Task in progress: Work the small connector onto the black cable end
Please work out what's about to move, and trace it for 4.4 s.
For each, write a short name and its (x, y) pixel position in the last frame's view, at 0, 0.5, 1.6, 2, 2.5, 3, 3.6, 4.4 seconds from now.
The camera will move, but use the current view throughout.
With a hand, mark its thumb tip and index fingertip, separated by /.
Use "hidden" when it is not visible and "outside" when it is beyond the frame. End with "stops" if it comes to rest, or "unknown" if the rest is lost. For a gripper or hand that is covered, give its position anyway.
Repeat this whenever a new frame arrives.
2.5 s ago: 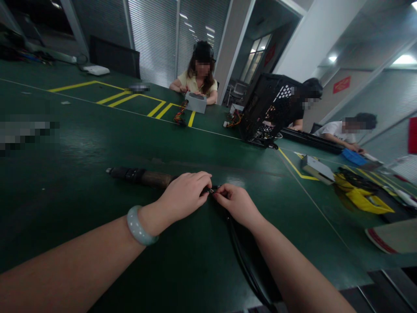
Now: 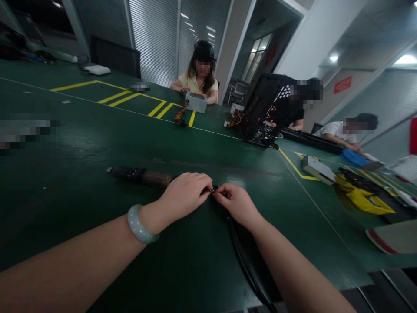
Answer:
black electric screwdriver with cable: (160, 180) (160, 179) (162, 180) (162, 180) (163, 180) (164, 180) (290, 198) hidden
left hand: (209, 192)/(210, 191) (208, 192)/(209, 190) (209, 192)/(211, 190) (208, 193)/(212, 191) (207, 194)/(213, 191) (209, 191)/(222, 180) (209, 206)/(219, 199) (209, 209)/(217, 204)
right hand: (216, 195)/(215, 197) (216, 194)/(215, 196) (216, 194)/(215, 196) (216, 191)/(214, 196) (215, 190)/(214, 195) (218, 190)/(217, 191) (319, 219)/(319, 228) unknown

